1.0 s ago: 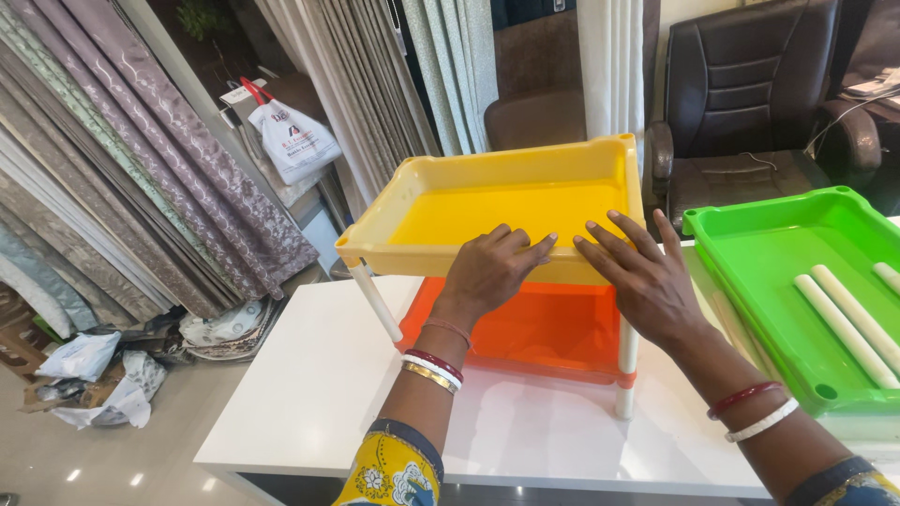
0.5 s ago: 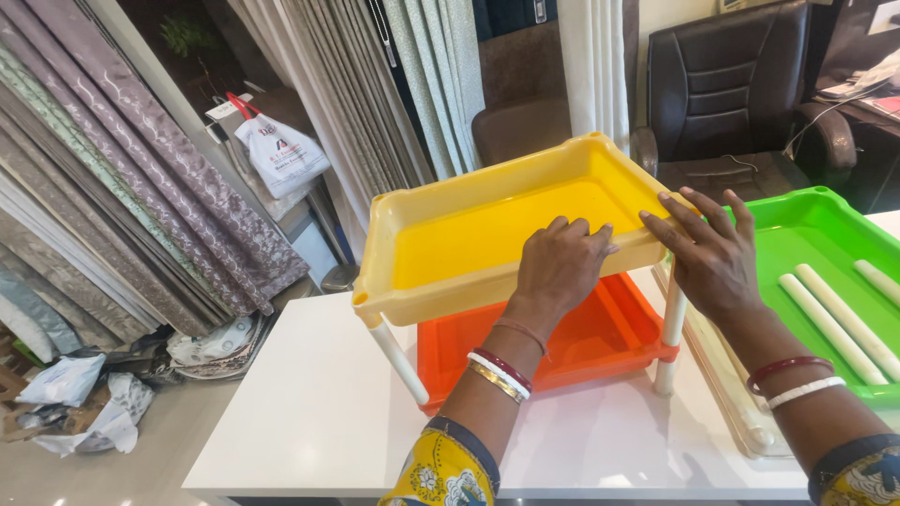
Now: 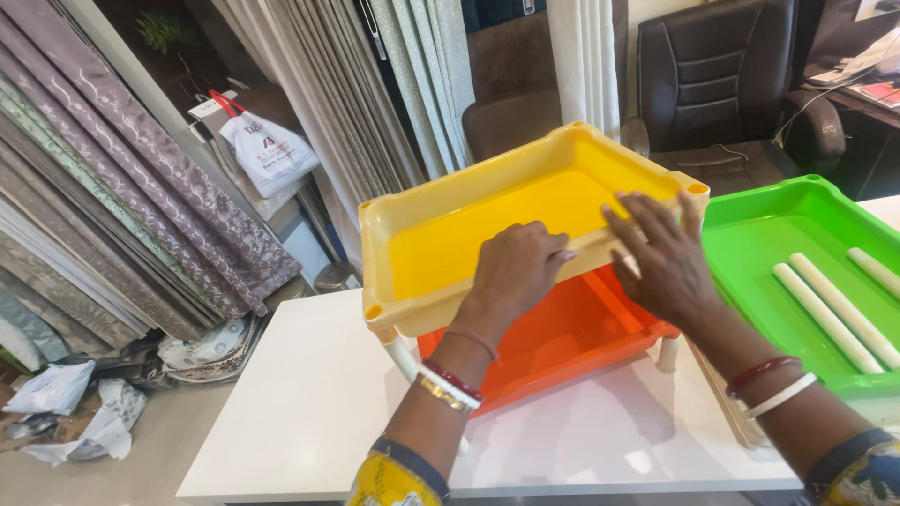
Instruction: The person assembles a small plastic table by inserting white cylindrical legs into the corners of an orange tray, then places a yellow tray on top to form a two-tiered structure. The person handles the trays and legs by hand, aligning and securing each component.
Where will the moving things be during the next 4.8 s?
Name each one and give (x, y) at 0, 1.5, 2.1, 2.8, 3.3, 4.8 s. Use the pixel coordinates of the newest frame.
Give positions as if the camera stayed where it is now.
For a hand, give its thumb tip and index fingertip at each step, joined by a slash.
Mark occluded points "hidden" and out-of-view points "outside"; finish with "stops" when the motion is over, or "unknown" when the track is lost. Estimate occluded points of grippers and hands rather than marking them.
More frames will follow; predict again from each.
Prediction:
left hand: (569, 258)/(558, 255) (501, 345)/(486, 315) (614, 326)/(602, 291) (690, 301)/(669, 248) (673, 299)/(671, 253) (676, 287)/(674, 245)
right hand: (612, 257)/(606, 211) (504, 343)/(502, 290) (594, 298)/(584, 268) (653, 347)/(641, 315) (636, 349)/(644, 341) (645, 348)/(650, 334)

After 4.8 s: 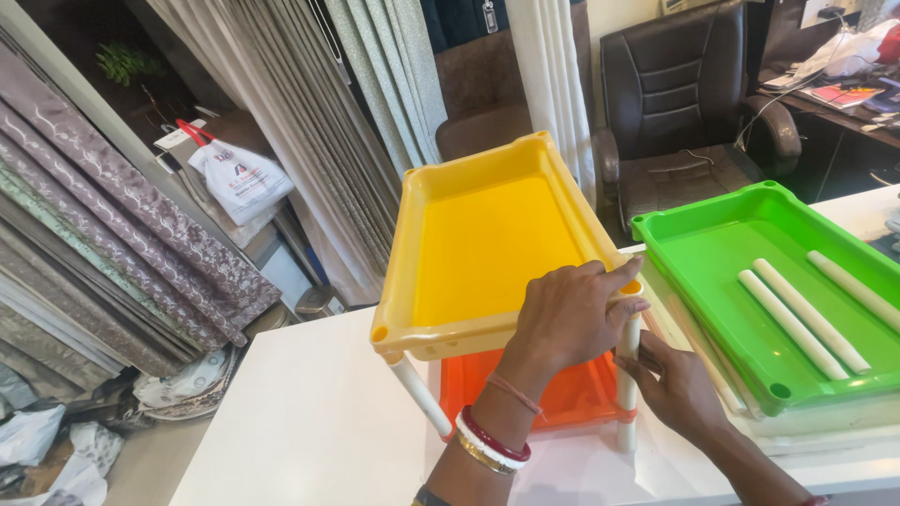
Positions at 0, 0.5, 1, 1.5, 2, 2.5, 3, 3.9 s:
left hand: (643, 303)/(638, 261) (654, 264)/(646, 232) (653, 261)/(644, 230) (653, 258)/(644, 229) (655, 260)/(646, 231) (654, 262)/(640, 233) (656, 265)/(640, 235) (572, 299)/(563, 282)
right hand: (623, 362)/(627, 348) (636, 324)/(630, 307) (629, 316)/(640, 309) (642, 318)/(630, 306) (637, 320)/(642, 309) (631, 323)/(618, 308) (631, 327)/(637, 322) (590, 295)/(587, 259)

